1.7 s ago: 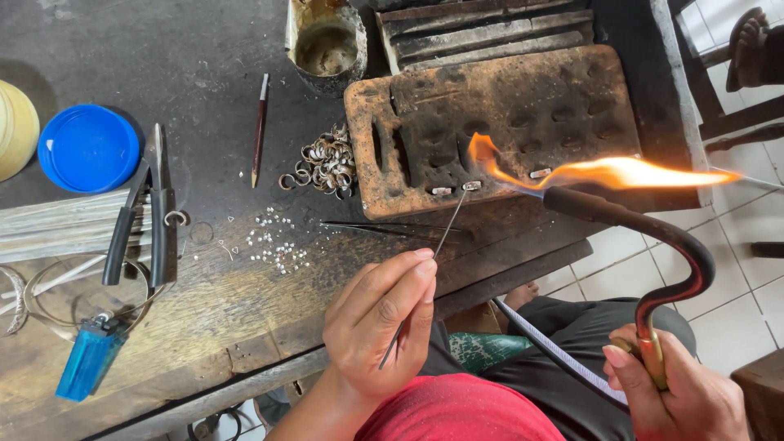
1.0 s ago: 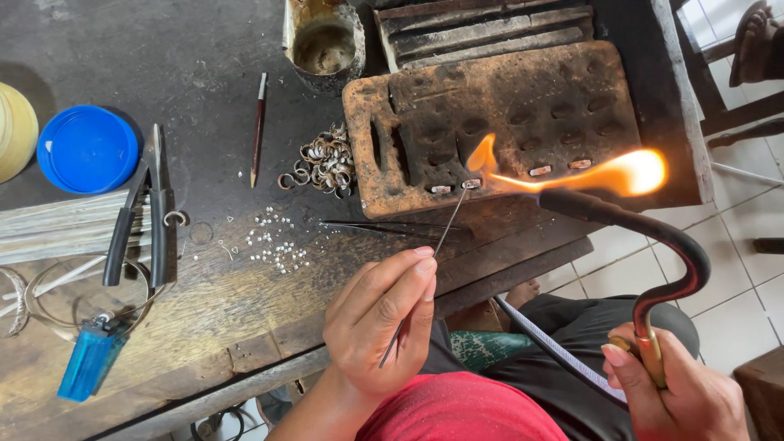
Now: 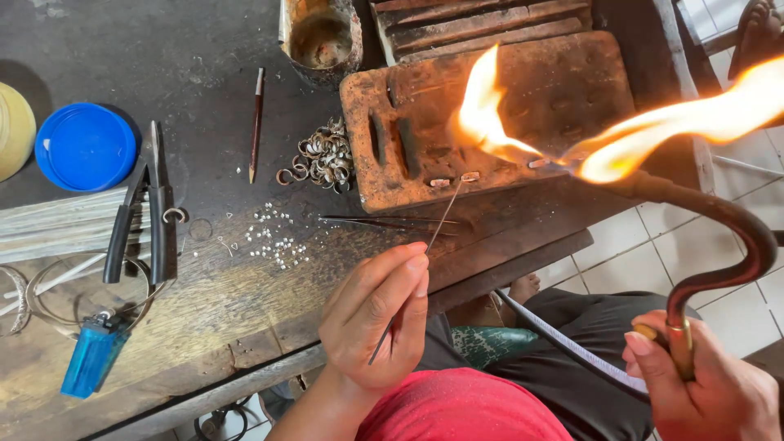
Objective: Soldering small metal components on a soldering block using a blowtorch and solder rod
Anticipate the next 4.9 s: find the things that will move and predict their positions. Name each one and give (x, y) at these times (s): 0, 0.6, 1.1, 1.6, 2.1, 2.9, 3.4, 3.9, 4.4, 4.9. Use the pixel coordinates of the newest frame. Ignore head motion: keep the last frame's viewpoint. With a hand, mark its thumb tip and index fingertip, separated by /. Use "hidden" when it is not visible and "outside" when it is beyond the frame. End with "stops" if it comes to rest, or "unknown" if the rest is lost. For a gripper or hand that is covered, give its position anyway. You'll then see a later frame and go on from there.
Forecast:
curved-neck blowtorch with brass handle: (752, 229) (713, 229) (676, 239) (686, 235) (691, 235) (710, 236) (704, 227) (700, 231) (697, 233) (687, 232)
right hand: (643, 335)/(640, 326) (637, 348)/(639, 342) (630, 350)/(637, 330) (630, 343)/(632, 328) (631, 341)/(639, 322) (662, 352)/(658, 335) (656, 343)/(649, 339) (650, 340)/(649, 327) (649, 340)/(647, 328) (642, 338)/(640, 326)

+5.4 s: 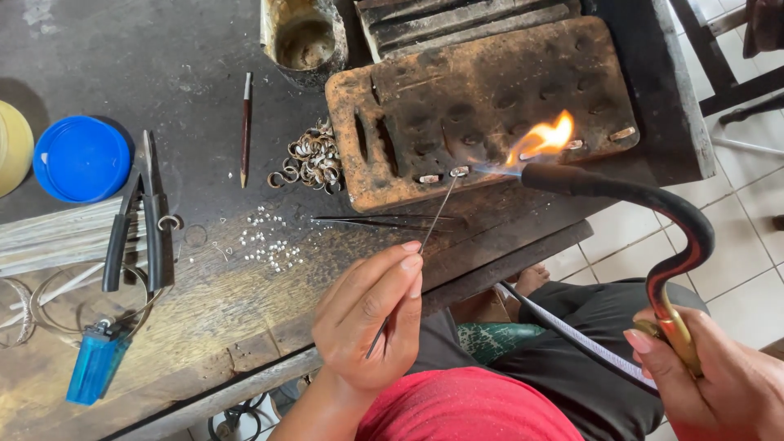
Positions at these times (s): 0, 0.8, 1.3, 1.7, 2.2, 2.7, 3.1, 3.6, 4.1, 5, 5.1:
curved-neck blowtorch with brass handle: (693, 219) (692, 222) (690, 223) (687, 218) (688, 220) (716, 212) (698, 224) (686, 219) (678, 220) (703, 217) (697, 221)

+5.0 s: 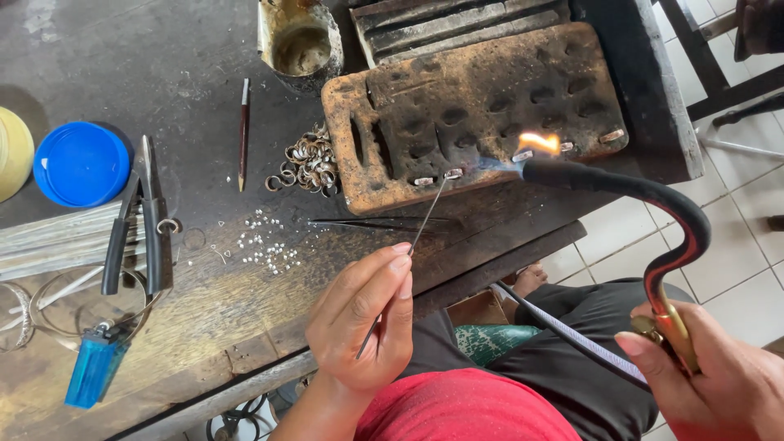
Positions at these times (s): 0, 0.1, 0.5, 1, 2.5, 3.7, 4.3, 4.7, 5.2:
curved-neck blowtorch with brass handle: (691, 216) (685, 220) (691, 215) (667, 223) (688, 217) (674, 218) (673, 216) (687, 228) (685, 225)

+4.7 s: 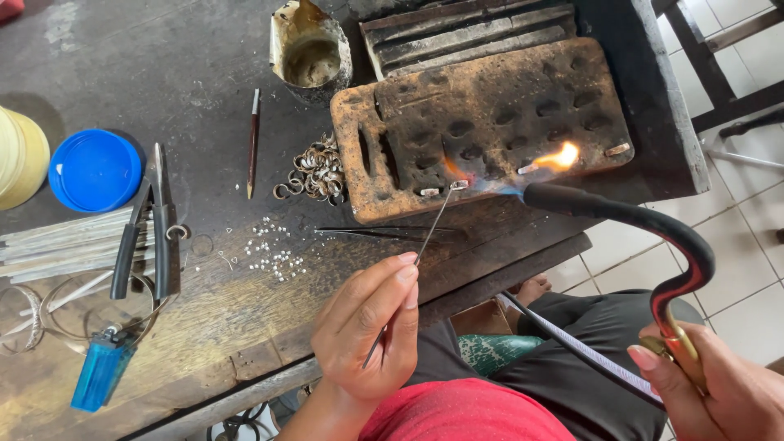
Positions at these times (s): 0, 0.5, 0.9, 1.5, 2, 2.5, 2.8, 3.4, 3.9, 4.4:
curved-neck blowtorch with brass handle: (693, 243) (691, 240) (686, 239) (679, 238) (682, 238) (685, 236) (682, 238) (685, 237) (684, 237) (749, 241)
right hand: (642, 350)/(648, 335) (641, 347)/(646, 334) (637, 344)/(644, 327) (632, 344)/(637, 329) (634, 343)/(639, 328) (635, 341)/(640, 328) (633, 345)/(640, 329) (633, 342)/(638, 329) (632, 345)/(639, 325) (669, 344)/(665, 349)

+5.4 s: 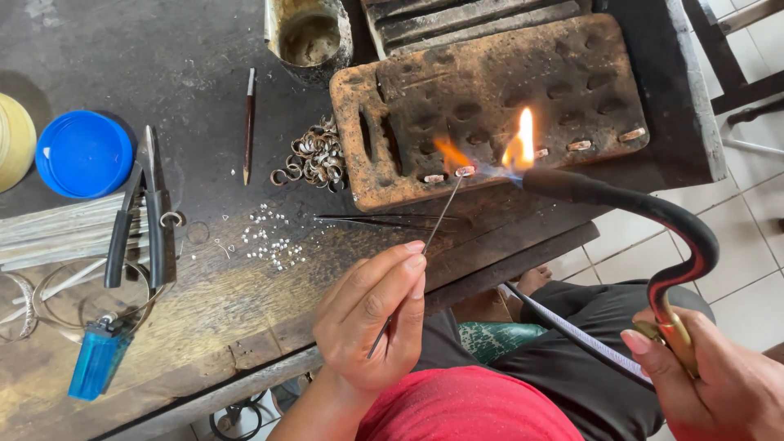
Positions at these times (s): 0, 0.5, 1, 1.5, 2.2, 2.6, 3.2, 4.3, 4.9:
curved-neck blowtorch with brass handle: (698, 232) (764, 219) (705, 210) (670, 218) (753, 204) (761, 220) (702, 208) (644, 226) (640, 227)
thin metal solder rod: (415, 266) (414, 265) (412, 270) (424, 274) (413, 269) (429, 272) (401, 285) stops
left hand: (419, 277)/(420, 263) (417, 281)/(420, 264) (416, 285)/(415, 268) (427, 286)/(431, 272) (410, 292)/(418, 267) (424, 292)/(436, 266) (392, 309)/(392, 296) (399, 301)/(402, 288) (403, 297)/(404, 286)
right hand: (640, 336)/(647, 320) (660, 329)/(659, 335) (625, 326)/(626, 315) (612, 328)/(619, 319) (622, 301)/(611, 323) (617, 318)/(611, 315) (616, 324)/(622, 319) (602, 338)/(611, 331) (595, 335)/(603, 321)

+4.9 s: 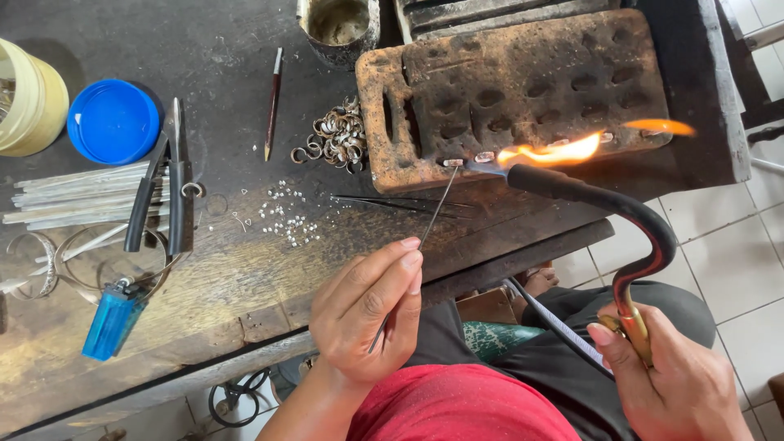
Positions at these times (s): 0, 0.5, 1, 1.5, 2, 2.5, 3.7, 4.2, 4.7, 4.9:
curved-neck blowtorch with brass handle: (655, 227) (649, 229) (650, 229) (656, 230) (672, 229) (663, 228) (661, 229) (717, 232) (739, 230) (668, 240)
right hand: (603, 333)/(612, 320) (599, 333)/(610, 322) (599, 333)/(609, 323) (601, 333)/(609, 321) (607, 333)/(616, 320) (604, 334)/(612, 324) (600, 333)/(609, 322) (618, 340)/(627, 319) (624, 334)/(630, 327) (605, 339)/(615, 327)

